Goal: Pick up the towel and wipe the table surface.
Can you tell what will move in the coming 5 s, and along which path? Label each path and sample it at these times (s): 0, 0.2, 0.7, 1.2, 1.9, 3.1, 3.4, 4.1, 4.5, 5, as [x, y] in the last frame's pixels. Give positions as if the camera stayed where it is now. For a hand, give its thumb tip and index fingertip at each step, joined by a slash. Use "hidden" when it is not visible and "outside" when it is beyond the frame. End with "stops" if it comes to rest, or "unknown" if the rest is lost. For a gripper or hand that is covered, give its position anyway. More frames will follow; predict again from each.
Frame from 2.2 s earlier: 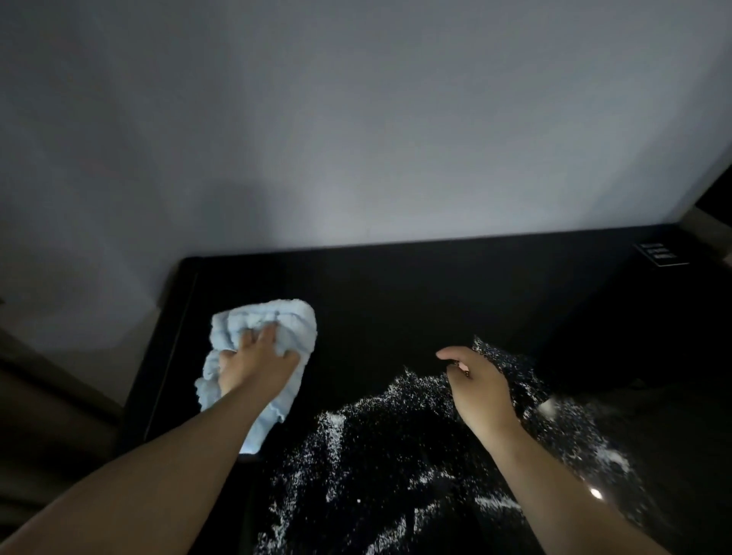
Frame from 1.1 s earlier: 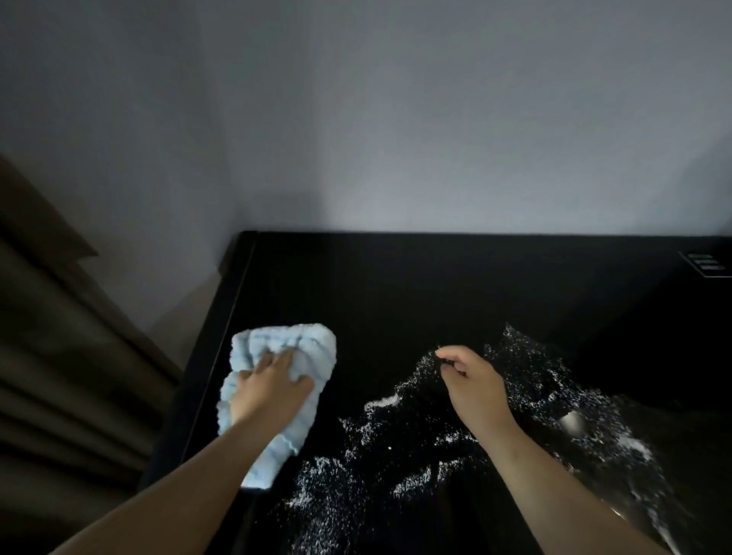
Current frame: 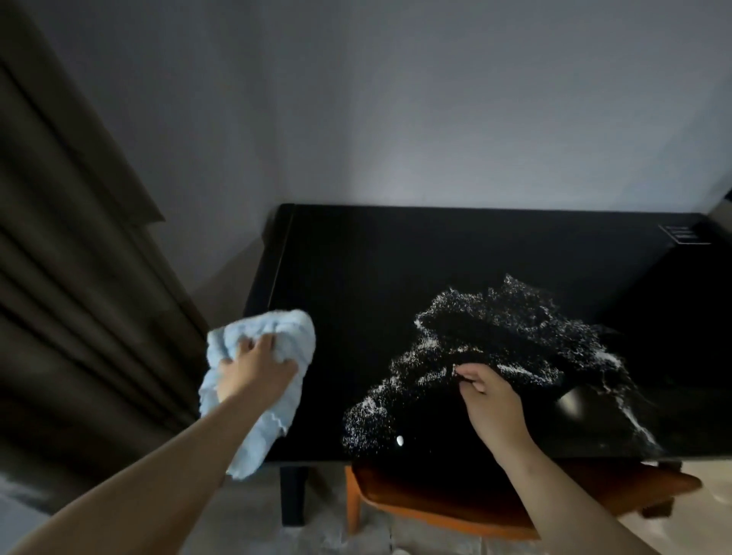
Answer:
light blue towel: [257, 380] [290, 414] [427, 396] [345, 395] [335, 358] [399, 351] [282, 351] [330, 345] [378, 351] [454, 381]
left hand: [289, 358]/[272, 338] [321, 389]/[291, 358] [457, 377]/[414, 356] [376, 371]/[342, 352] [362, 338]/[335, 314] [417, 334]/[404, 306] [305, 326]/[280, 317] [356, 322]/[330, 304] [400, 336]/[385, 305] [474, 357]/[437, 334]
right hand: [462, 379]/[450, 366] [461, 383]/[448, 369] [518, 383]/[500, 371] [513, 365]/[496, 356] [484, 351]/[470, 341] [461, 335]/[462, 312] [460, 343]/[457, 320] [468, 348]/[463, 318] [481, 340]/[478, 312] [522, 356]/[510, 326]

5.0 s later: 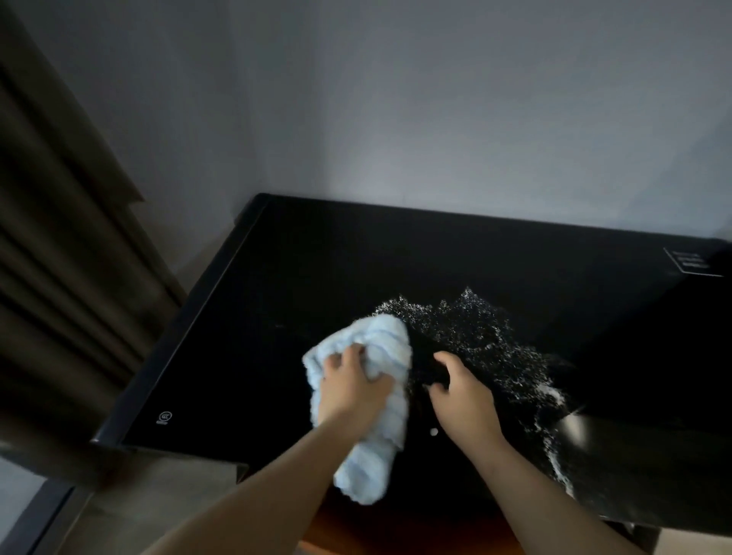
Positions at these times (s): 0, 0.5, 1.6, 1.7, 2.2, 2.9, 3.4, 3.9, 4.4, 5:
light blue towel: [361, 396] [369, 425] [371, 408] [405, 406] [338, 381] [278, 338] [264, 342] [243, 306] [327, 317] [375, 358]
left hand: [385, 374]/[357, 343] [400, 405]/[366, 378] [280, 387]/[286, 353] [275, 385]/[277, 349] [244, 386]/[243, 339] [229, 403]/[213, 334] [229, 401]/[215, 333] [227, 402]/[216, 335] [225, 401]/[216, 334] [284, 368]/[291, 329]
right hand: [436, 379]/[435, 345] [474, 404]/[467, 370] [362, 406]/[351, 381] [391, 400]/[383, 370] [328, 384]/[313, 351] [273, 349]/[260, 319] [255, 347]/[244, 318] [241, 314]/[227, 282] [323, 322]/[315, 302] [361, 361]/[366, 332]

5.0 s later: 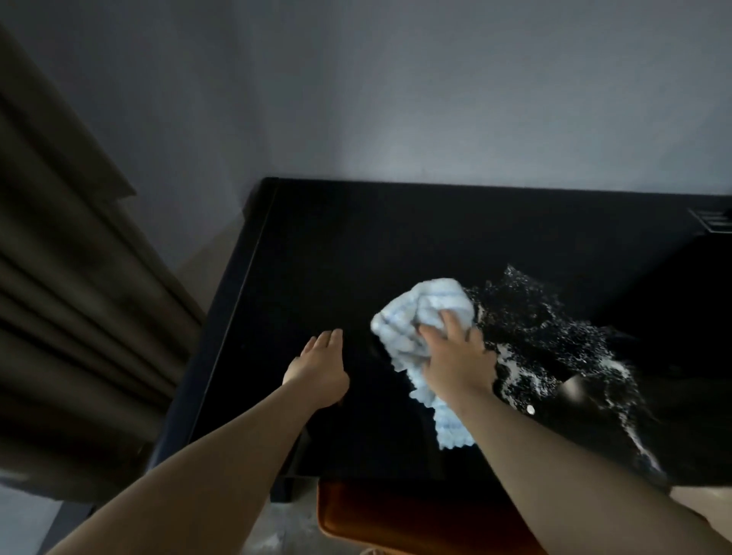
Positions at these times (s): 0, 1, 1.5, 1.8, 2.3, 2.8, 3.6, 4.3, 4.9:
light blue towel: [435, 349] [485, 309] [536, 239] [550, 226] [524, 257] [539, 242] [574, 253] [545, 235] [570, 225]
left hand: [340, 369]/[337, 326] [395, 326]/[373, 298] [447, 296]/[431, 270] [464, 308]/[425, 268] [464, 312]/[425, 265] [464, 312]/[426, 266] [473, 294]/[440, 251] [462, 289]/[443, 249] [470, 272]/[459, 246]
right hand: [420, 353]/[420, 321] [480, 308]/[471, 285] [536, 242]/[545, 189] [559, 226]/[543, 184] [499, 263]/[512, 239] [532, 241]/[533, 204] [557, 232]/[574, 225] [525, 227]/[542, 205] [568, 217]/[571, 208]

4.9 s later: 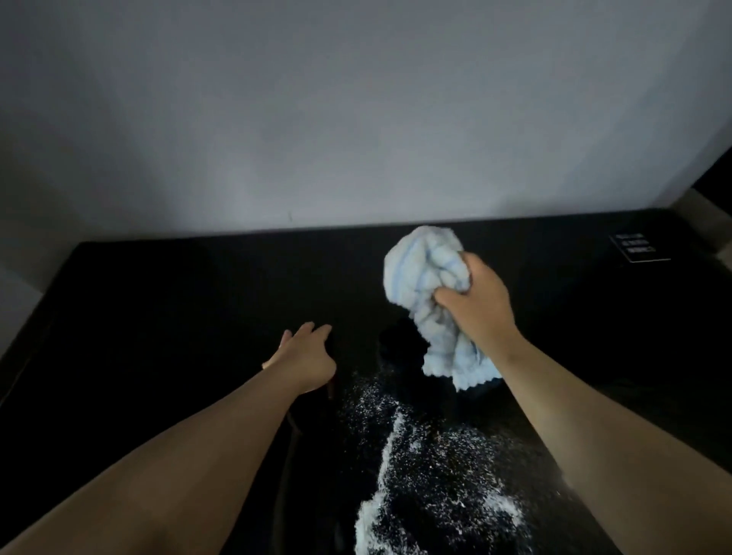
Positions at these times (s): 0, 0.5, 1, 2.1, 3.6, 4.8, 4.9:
light blue towel: [440, 300] [514, 328] [482, 342] [595, 395] [604, 368] [507, 344] [500, 345]
left hand: [329, 364]/[323, 321] [325, 357]/[322, 322] [312, 379]/[319, 339] [433, 365]/[431, 324] [409, 361]/[410, 329] [310, 393]/[291, 357] [306, 403]/[295, 374]
right hand: [438, 288]/[439, 276] [498, 318]/[517, 298] [464, 340]/[478, 307] [594, 373]/[618, 350] [588, 355]/[594, 331] [492, 322]/[497, 281] [469, 315]/[482, 280]

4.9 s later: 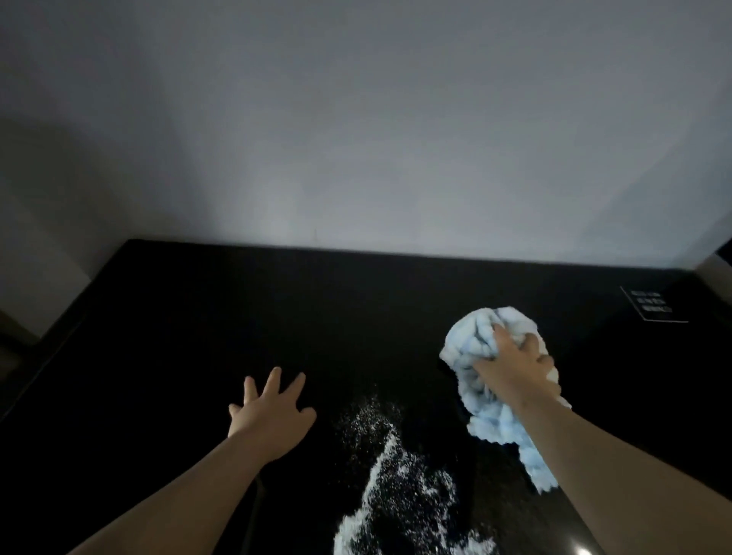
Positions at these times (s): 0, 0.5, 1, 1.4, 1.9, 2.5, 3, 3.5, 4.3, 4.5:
light blue towel: [502, 385] [404, 394] [401, 341] [389, 415] [334, 346] [245, 377] [368, 419] [451, 453] [438, 365] [413, 340]
left hand: [306, 412]/[301, 384] [290, 408]/[297, 380] [288, 404]/[300, 371] [286, 411]/[296, 379] [163, 431]/[134, 401] [135, 451]/[139, 401] [206, 456]/[197, 415] [294, 460]/[286, 424] [312, 388]/[287, 348] [320, 393]/[291, 353]
right hand: [474, 351]/[490, 318] [372, 389]/[363, 371] [344, 348]/[367, 302] [358, 417]/[344, 398] [307, 331]/[314, 297] [189, 396]/[194, 374] [325, 418]/[319, 408] [423, 433]/[386, 428] [418, 346]/[419, 321] [384, 324]/[384, 290]

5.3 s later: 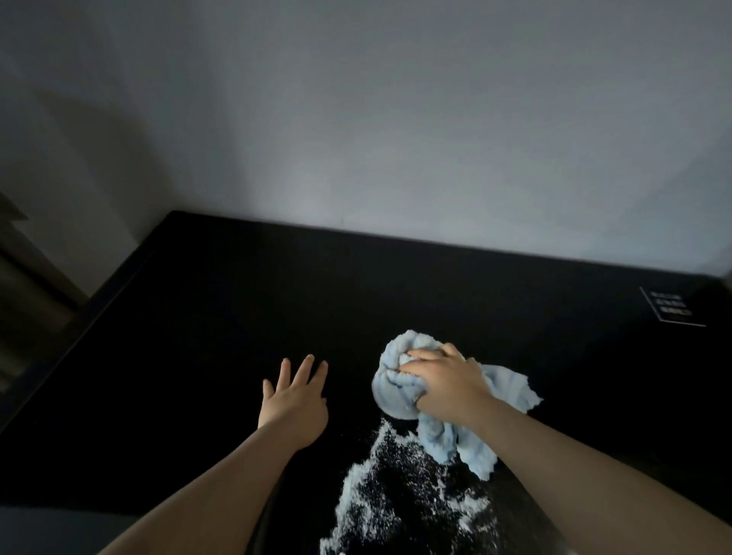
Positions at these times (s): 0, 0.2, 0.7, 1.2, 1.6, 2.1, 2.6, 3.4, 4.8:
light blue towel: [446, 400] [463, 441] [532, 466] [548, 503] outside outside outside outside outside
left hand: [321, 392]/[322, 354] [332, 413]/[333, 374] [342, 449]/[346, 406] [350, 465]/[353, 426] [350, 484]/[356, 442] [343, 523]/[343, 464] outside/[423, 537] [123, 540]/[129, 523] [366, 543]/[355, 495]
right hand: [421, 393]/[389, 364] [439, 425]/[407, 399] [516, 443]/[506, 415] [532, 466]/[536, 438] [478, 516]/[482, 501] outside/[541, 546] outside outside/[307, 489] outside

